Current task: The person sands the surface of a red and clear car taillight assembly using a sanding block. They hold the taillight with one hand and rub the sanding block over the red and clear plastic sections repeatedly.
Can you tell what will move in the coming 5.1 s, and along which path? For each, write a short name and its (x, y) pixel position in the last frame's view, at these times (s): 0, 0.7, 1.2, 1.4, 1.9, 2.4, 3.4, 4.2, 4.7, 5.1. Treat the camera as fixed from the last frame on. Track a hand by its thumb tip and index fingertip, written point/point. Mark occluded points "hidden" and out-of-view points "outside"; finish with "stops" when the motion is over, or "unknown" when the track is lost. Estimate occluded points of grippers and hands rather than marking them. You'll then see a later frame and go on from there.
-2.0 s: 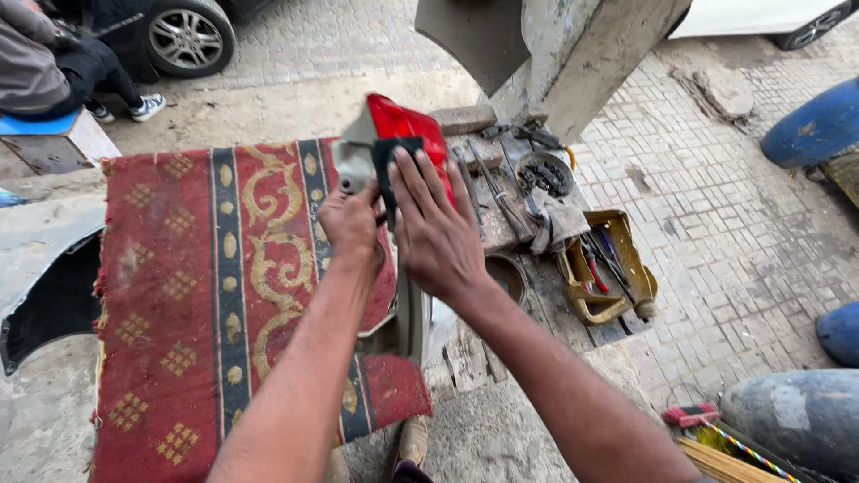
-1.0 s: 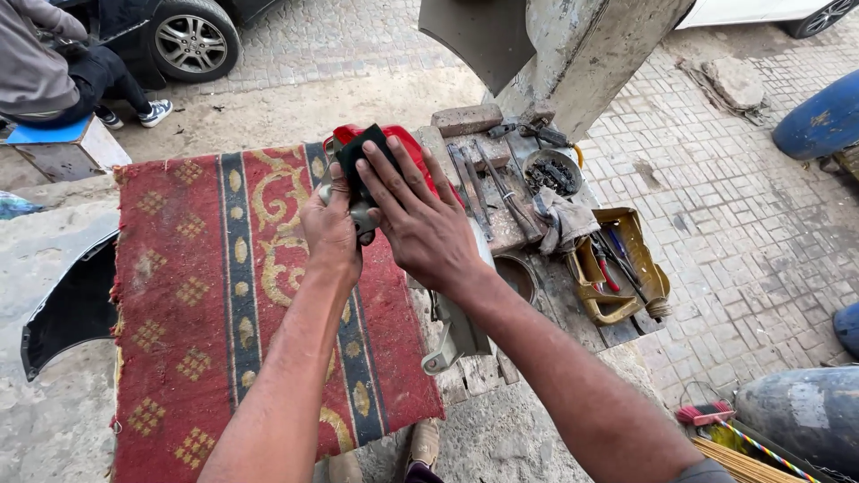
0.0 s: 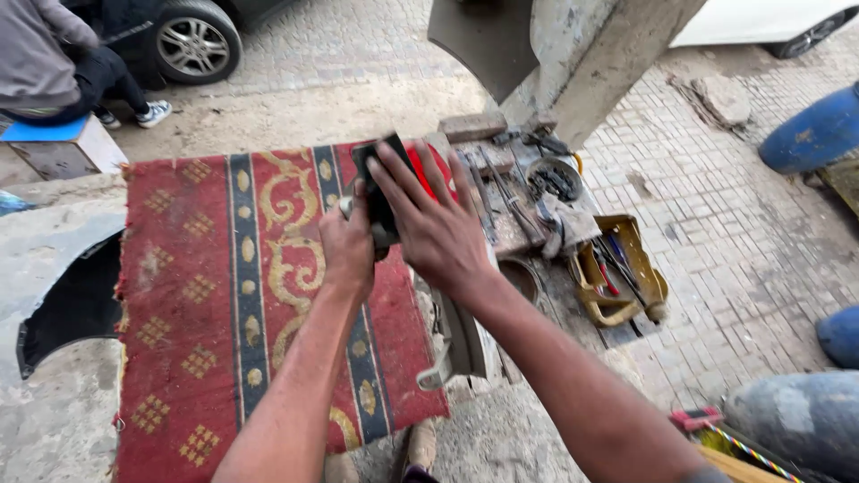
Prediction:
red and clear car taillight: (419, 239) (396, 214) (380, 215) (370, 216) (385, 225) (389, 220) (381, 206) (381, 203) (361, 207) (349, 210)
dark sanding block: (380, 168) (399, 208) (406, 211) (456, 257) (426, 228) (463, 252) (446, 219) (434, 206) (468, 251) (458, 249)
left hand: (362, 182)/(373, 220) (307, 179)/(326, 213) (277, 199)/(299, 222) (267, 209)/(291, 232) (289, 195)/(313, 222) (280, 193)/(303, 218) (279, 192)/(304, 217) (283, 192)/(307, 217) (251, 206)/(277, 230) (237, 213)/(262, 234)
right hand: (398, 202)/(371, 161) (410, 244)/(389, 205) (425, 240)/(407, 205) (457, 265)/(462, 234) (425, 233)/(427, 215) (464, 266)/(471, 243) (447, 228)/(441, 221) (439, 217)/(430, 210) (475, 261)/(469, 251) (461, 252)/(463, 238)

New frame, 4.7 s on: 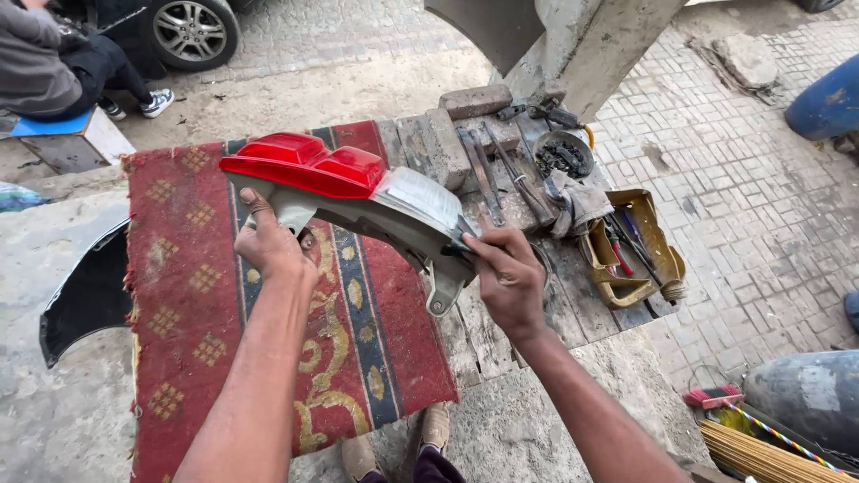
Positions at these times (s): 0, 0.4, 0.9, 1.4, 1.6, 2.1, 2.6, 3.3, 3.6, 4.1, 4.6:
red and clear car taillight: (356, 195) (344, 198) (347, 213) (347, 202) (354, 192) (340, 191) (335, 192) (329, 192) (333, 194) (361, 190) (387, 186)
dark sanding block: (464, 237) (454, 235) (449, 254) (434, 267) (416, 274) (429, 244) (404, 259) (407, 270) (418, 255) (400, 218) (401, 218)
left hand: (242, 198)/(270, 222) (229, 205)/(257, 226) (230, 190)/(259, 208) (296, 186)/(302, 213) (340, 186)/(301, 214) (375, 187)/(307, 204) (365, 177)/(296, 195) (359, 177)/(292, 196) (365, 186)/(300, 207) (362, 188)/(329, 197) (380, 196)/(362, 180)
right hand: (472, 247)/(465, 237) (457, 238)/(459, 224) (439, 259)/(452, 236) (412, 282)/(444, 245) (389, 322)/(431, 258) (420, 256)/(436, 230) (381, 300)/(407, 244) (388, 310)/(416, 256) (401, 276)/(424, 240) (412, 230)/(409, 193) (399, 231)/(393, 203)

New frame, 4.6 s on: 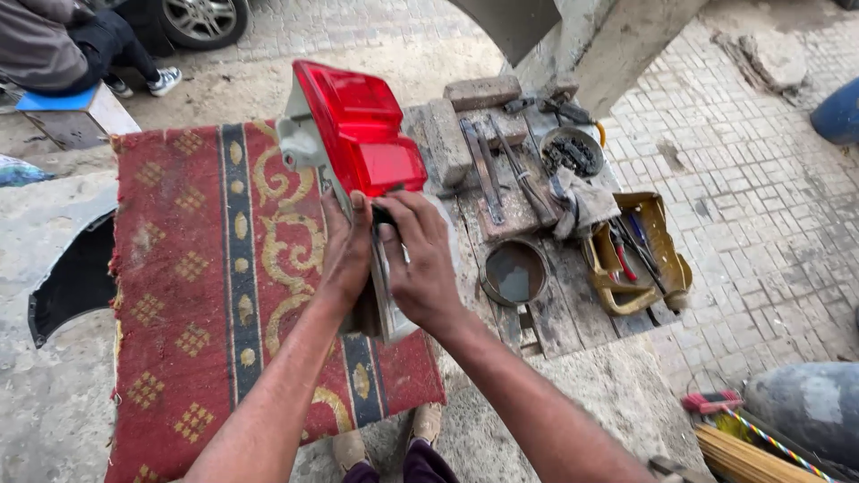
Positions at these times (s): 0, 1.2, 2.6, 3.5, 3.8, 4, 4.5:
red and clear car taillight: (369, 181) (392, 173) (384, 171) (375, 172) (343, 168) (336, 172) (346, 172)
dark sanding block: (385, 216) (412, 220) (412, 251) (406, 295) (416, 273) (408, 266) (416, 269)
left hand: (358, 194)/(346, 173) (364, 175)/(364, 159) (351, 160)/(358, 153) (333, 168)/(347, 158) (307, 167)/(304, 168) (300, 161)/(298, 162) (355, 166)/(306, 177)
right hand: (383, 229)/(376, 200) (386, 271)/(393, 223) (375, 323)/(387, 260) (383, 357)/(399, 293) (398, 308)/(413, 253) (381, 277)/(412, 236) (396, 290)/(429, 240)

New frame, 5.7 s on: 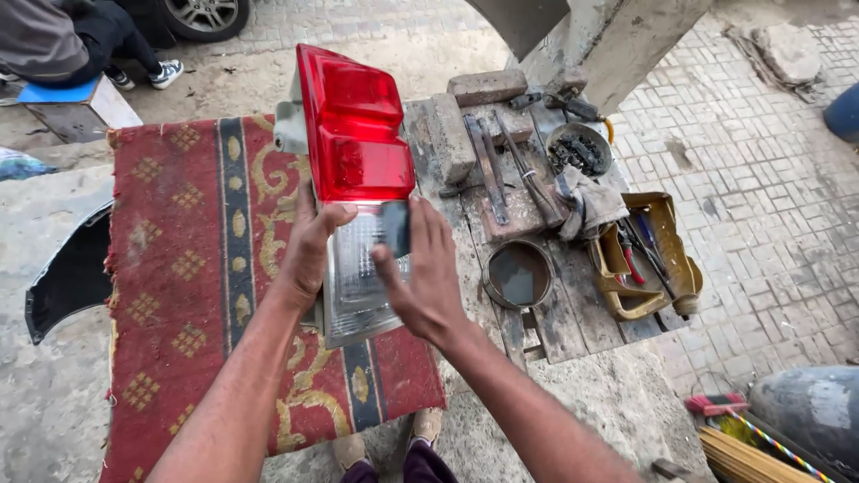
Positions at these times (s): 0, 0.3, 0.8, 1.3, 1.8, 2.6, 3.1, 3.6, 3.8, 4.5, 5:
red and clear car taillight: (357, 190) (347, 194) (279, 227) (291, 260) (325, 272) (330, 269) (333, 271) (322, 269) stops
dark sanding block: (396, 228) (391, 211) (334, 282) (354, 278) (384, 309) (398, 294) (412, 253) (376, 275) (408, 258) (417, 260) (418, 242)
left hand: (369, 211)/(349, 176) (356, 210)/(338, 177) (288, 205)/(268, 182) (248, 236)/(276, 223) (297, 277)/(313, 279) (305, 264)/(303, 292) (310, 265)/(304, 295) (306, 265)/(307, 298) (306, 265)/(301, 298) (303, 268)/(316, 286) (287, 270)/(308, 266)
right hand: (368, 254)/(409, 198) (359, 223)/(385, 194) (325, 312)/(350, 254) (341, 299)/(365, 254) (365, 343)/(380, 298) (386, 312)/(405, 277) (398, 256)/(421, 245) (359, 290)/(388, 257) (397, 270)/(417, 253) (413, 266)/(428, 252) (418, 231)/(426, 234)

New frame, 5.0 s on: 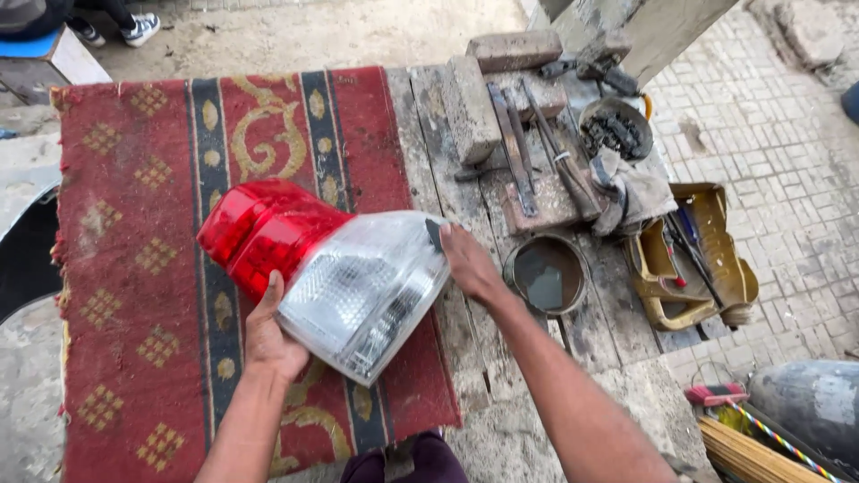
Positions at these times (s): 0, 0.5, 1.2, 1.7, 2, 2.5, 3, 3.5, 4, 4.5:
red and clear car taillight: (322, 268) (321, 230) (328, 257) (327, 237) (327, 232) (321, 237) (302, 246) (302, 261) (315, 263) (315, 262)
dark sanding block: (435, 235) (382, 226) (397, 218) (413, 213) (415, 207) (374, 230) (380, 228) (384, 270) (389, 252) (394, 256)
left hand: (276, 266)/(301, 260) (336, 306)/(315, 252) (244, 209)/(133, 156) (253, 156)/(211, 146) (251, 156)/(212, 154) (257, 164)/(197, 141) (254, 175)/(207, 152) (264, 194)/(214, 168) (288, 218)/(219, 167) (291, 225)/(220, 172)
right hand: (437, 224)/(442, 224) (362, 253)/(382, 216) (388, 234)/(402, 212) (401, 224)/(420, 206) (408, 210)/(425, 202) (367, 241)/(381, 220) (358, 241)/(382, 220) (353, 309)/(382, 266) (371, 270)/(398, 244) (386, 278)/(395, 259)

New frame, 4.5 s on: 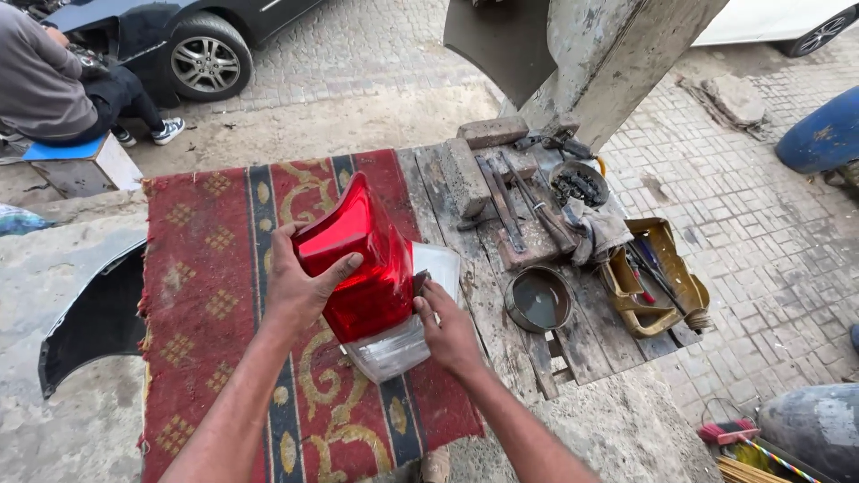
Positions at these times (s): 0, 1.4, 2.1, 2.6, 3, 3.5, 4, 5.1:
dark sanding block: (420, 283) (347, 228) (307, 279) (286, 273) (312, 284) (355, 212) (362, 196) (384, 246)
left hand: (362, 250)/(306, 222) (254, 229)/(321, 233) (239, 234)/(300, 223) (212, 232)/(274, 219) (279, 242)/(316, 232) (319, 238)/(325, 235) (312, 238)/(320, 232) (340, 249)/(298, 224)
right hand: (417, 299)/(420, 288) (351, 245)/(359, 213) (284, 332)/(312, 260) (278, 306)/(285, 255) (315, 307)/(317, 267) (348, 228)/(373, 201) (342, 203)/(367, 182) (368, 253)/(383, 235)

